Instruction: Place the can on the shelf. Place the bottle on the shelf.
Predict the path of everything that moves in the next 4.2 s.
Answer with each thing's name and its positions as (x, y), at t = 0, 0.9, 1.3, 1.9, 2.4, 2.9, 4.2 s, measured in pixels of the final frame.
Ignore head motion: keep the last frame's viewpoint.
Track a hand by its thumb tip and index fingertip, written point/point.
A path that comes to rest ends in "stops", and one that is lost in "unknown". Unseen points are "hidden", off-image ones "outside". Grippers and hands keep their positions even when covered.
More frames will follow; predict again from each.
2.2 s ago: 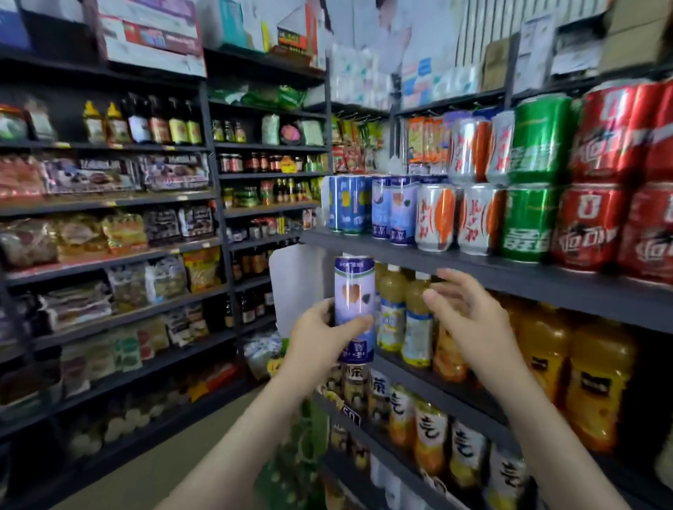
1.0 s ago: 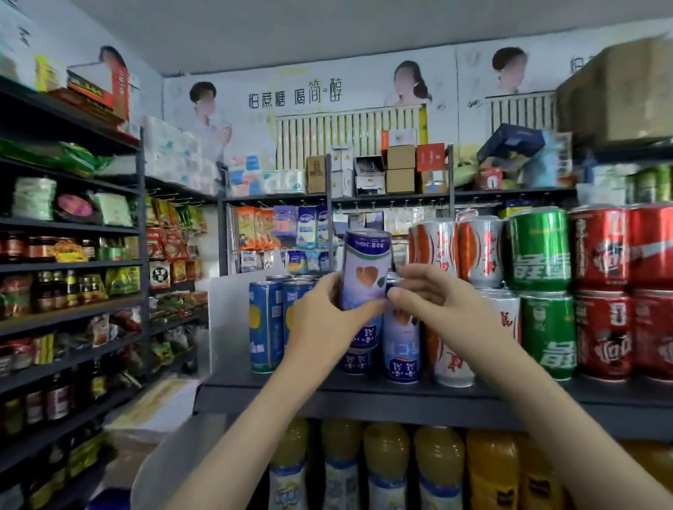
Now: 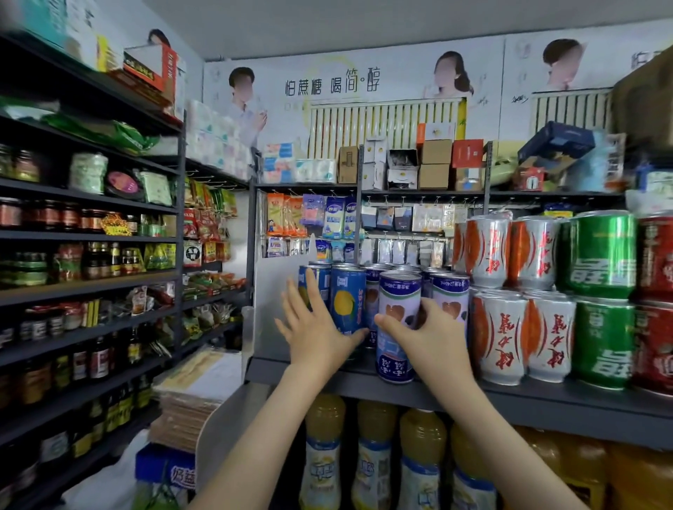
purple almond drink can: (397, 326) (375, 314) (374, 308) (366, 289) (366, 289) hidden hidden
left hand: (370, 324)/(303, 267) (355, 333)/(297, 273) (343, 343)/(305, 295) outside outside outside outside
right hand: (379, 314)/(398, 315) (351, 333)/(391, 313) (361, 345)/(388, 326) outside outside unknown

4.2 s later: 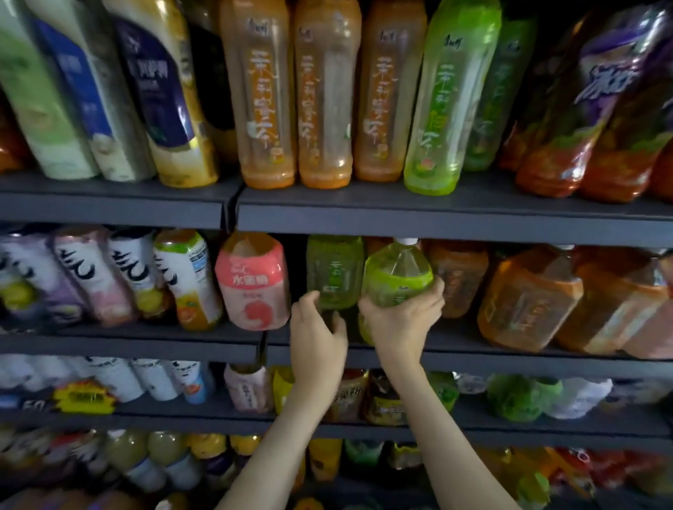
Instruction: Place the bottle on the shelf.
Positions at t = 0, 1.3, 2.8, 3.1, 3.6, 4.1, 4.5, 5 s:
large green tea bottle with white cap: (396, 289) (330, 289) (323, 295) stops
large orange jasmine honey tea bottle: (529, 300) (529, 300) (531, 300) (535, 325) (435, 306) (425, 294) (441, 295) (414, 291)
left hand: (334, 311)/(319, 291) (286, 297)/(226, 266) (544, 314)/(503, 288) (542, 352)/(506, 314) (453, 325)/(402, 299) (431, 308)/(394, 287) (479, 317)/(419, 291) (446, 306)/(384, 296)
right hand: (359, 294)/(436, 276) (288, 300)/(365, 276) (511, 321)/(545, 292) (523, 352)/(554, 309) (438, 335)/(462, 283) (435, 322)/(456, 278) (534, 324)/(552, 293) (579, 319)/(652, 307)

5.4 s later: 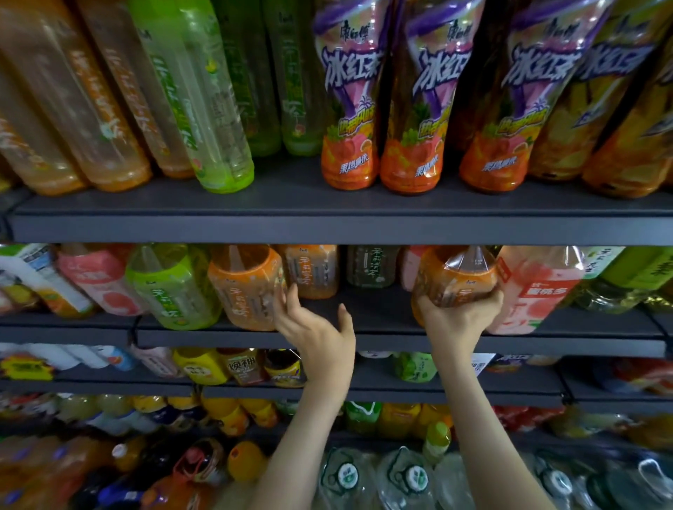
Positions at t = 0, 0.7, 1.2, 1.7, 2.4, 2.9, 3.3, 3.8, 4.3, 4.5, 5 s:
large orange jasmine honey tea bottle: (456, 284) (318, 287) stops
pink peach juice bottle with red label and pink cap: (534, 289) (534, 289) (534, 289) (534, 289) (533, 287) (449, 284) (444, 279) stops
left hand: (345, 305)/(299, 280) (254, 319)/(208, 293) (263, 326)/(219, 299) (456, 336)/(427, 305) (520, 307)/(493, 280) (434, 308)/(418, 283) (427, 295)/(408, 276) (373, 343)/(343, 316) (258, 394)/(245, 376) (273, 389)/(256, 370) (292, 374)/(264, 360)
right hand: (418, 292)/(485, 280) (275, 307)/(348, 284) (315, 333)/(374, 301) (493, 324)/(568, 317) (516, 312)/(537, 285) (448, 310)/(468, 276) (444, 303)/(462, 273) (408, 356)/(428, 327) (308, 407)/(320, 390) (304, 393)/(316, 374) (294, 375)/(308, 353)

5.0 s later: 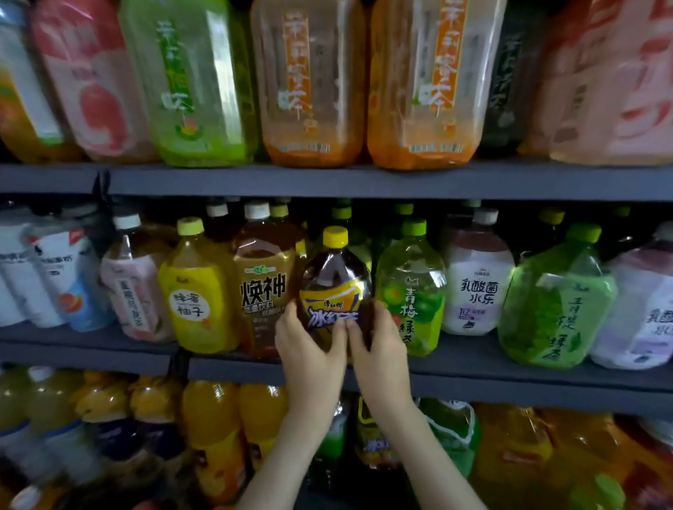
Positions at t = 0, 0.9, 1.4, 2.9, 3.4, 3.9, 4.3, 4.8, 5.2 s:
dark iced tea bottle with yellow cap: (334, 292) (421, 342) outside (556, 306) (563, 301) (546, 310) stops
pale green grape tea bottle with green cap: (555, 303) (555, 303) (555, 303) (463, 318) (387, 329) (388, 331) (348, 304) (346, 288) (344, 298)
right hand: (347, 318)/(368, 293) (434, 392)/(469, 351) outside (565, 329)/(595, 304) (525, 324)/(611, 311) (484, 325)/(520, 296) (384, 345)/(391, 287) (352, 335)/(378, 287) (299, 338)/(325, 297)

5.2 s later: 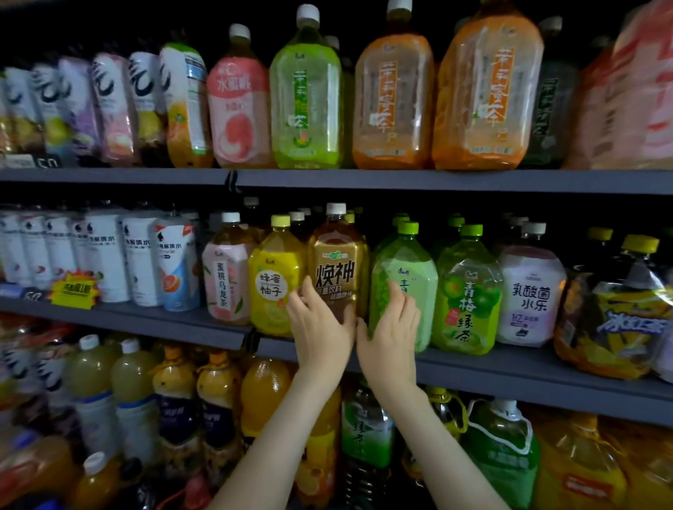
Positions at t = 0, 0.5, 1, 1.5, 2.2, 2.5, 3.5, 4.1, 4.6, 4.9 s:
amber energy drink bottle with gold label: (336, 271) (335, 269) (336, 273) (330, 307) (235, 249) (160, 178) (121, 238) (218, 309) (233, 297) (224, 277)
pale pink peach oolong bottle with white cap: (229, 270) (229, 270) (229, 270) (229, 270) (229, 270) (229, 270) (229, 270) (229, 270) (227, 266) (153, 271)
left hand: (348, 301)/(305, 273) (313, 291)/(292, 268) (281, 298)/(265, 273) (345, 315)/(326, 295) (236, 225)/(236, 252) (153, 150)/(167, 179) (109, 234)/(124, 217) (200, 286)/(196, 258) (238, 279)/(206, 243) (173, 293)/(128, 260)
right hand: (363, 317)/(389, 281) (325, 295)/(364, 263) (302, 293)/(365, 278) (309, 335)/(360, 297) (219, 222)/(232, 254) (126, 144)/(160, 198) (98, 216)/(175, 236) (165, 306)/(244, 289) (177, 290)/(265, 276) (167, 277)/(240, 258)

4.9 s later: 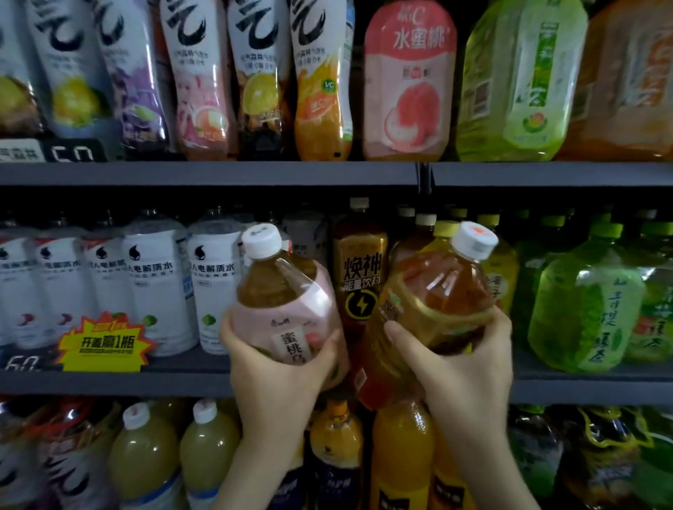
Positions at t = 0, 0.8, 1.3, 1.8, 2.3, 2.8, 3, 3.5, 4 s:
amber energy drink bottle with gold label: (429, 315) (358, 279) (362, 285) stops
pale pink peach oolong bottle with white cap: (286, 313) (269, 306) (317, 315) (390, 315) (444, 294) (443, 289) (442, 289) (442, 286) (444, 305)
yellow honey pomelo bottle: (440, 244) (440, 244) (444, 297) (521, 320) (549, 318) (535, 307) (520, 296) (517, 285) (512, 308)
left hand: (339, 344)/(246, 301) (319, 321)/(236, 284) (364, 342)/(292, 299) (448, 351)/(365, 294) (498, 317)/(413, 268) (479, 312)/(442, 265) (473, 310)/(443, 268) (491, 317)/(488, 286) (648, 308)/(643, 295)
right hand: (384, 330)/(464, 288) (329, 318)/(375, 270) (399, 297)/(489, 268) (471, 319)/(572, 283) (501, 326)/(594, 284) (485, 310)/(580, 278) (491, 300)/(550, 274) (523, 303)/(552, 290) (644, 314)/(654, 297)

